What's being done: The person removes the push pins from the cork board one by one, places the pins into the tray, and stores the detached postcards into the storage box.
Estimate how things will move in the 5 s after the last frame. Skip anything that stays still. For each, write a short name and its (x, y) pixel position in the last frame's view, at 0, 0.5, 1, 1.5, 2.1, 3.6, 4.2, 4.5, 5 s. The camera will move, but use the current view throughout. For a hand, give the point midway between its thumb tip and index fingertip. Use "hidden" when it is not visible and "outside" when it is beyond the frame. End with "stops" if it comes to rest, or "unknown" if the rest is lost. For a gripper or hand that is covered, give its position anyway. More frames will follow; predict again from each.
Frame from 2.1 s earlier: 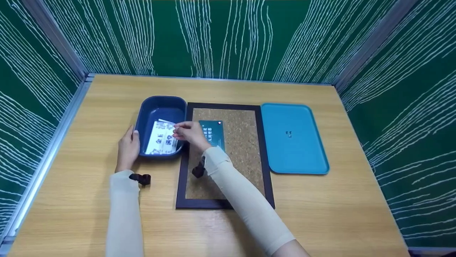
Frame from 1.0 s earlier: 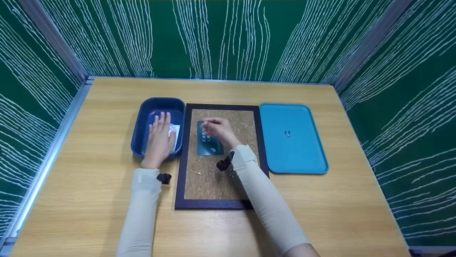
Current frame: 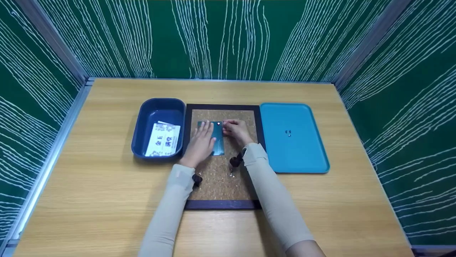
left hand: (223, 129) (227, 134) (228, 137) unknown

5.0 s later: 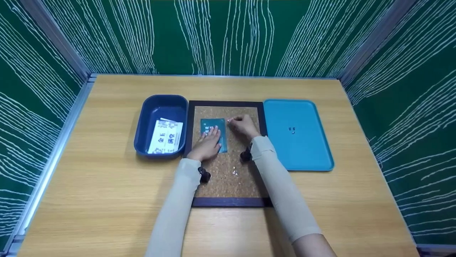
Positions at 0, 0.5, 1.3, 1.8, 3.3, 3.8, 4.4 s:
small silver push pin: (229, 121) (239, 119) (252, 118) (260, 118) (287, 121) (293, 123) (293, 127)
right hand: (240, 120) (249, 119) (262, 118) (271, 117) (297, 120) (303, 122) (305, 125)

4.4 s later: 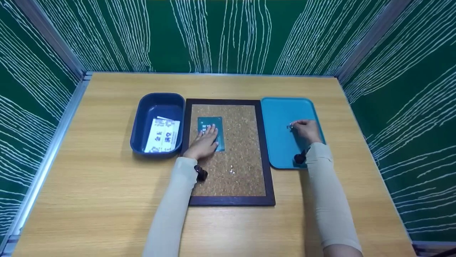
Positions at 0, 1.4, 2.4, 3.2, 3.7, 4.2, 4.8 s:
right hand: (302, 123) (301, 124) (303, 115) (287, 109) (273, 109) (258, 112) (246, 116)

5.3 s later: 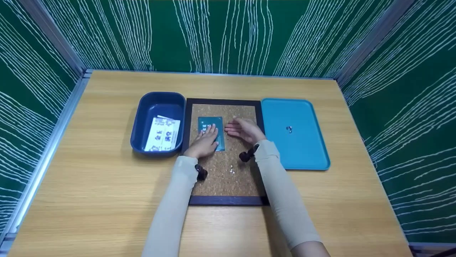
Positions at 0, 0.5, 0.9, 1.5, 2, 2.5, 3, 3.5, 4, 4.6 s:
right hand: (240, 119) (238, 119) (237, 119) (237, 119) (237, 119) (235, 122) (233, 123) (231, 124) (231, 126) (231, 127)

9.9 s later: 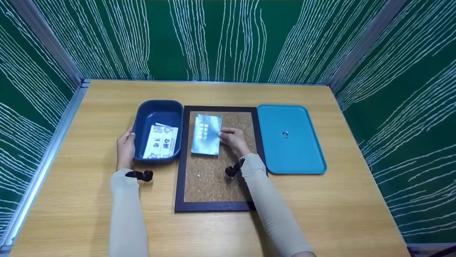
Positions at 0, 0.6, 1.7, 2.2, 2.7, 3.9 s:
teal postcard with white text: (207, 134) (198, 127) (170, 125) (162, 128) (157, 131) (154, 137)
right hand: (229, 130) (220, 124) (194, 120) (185, 122) (178, 125) (175, 130)

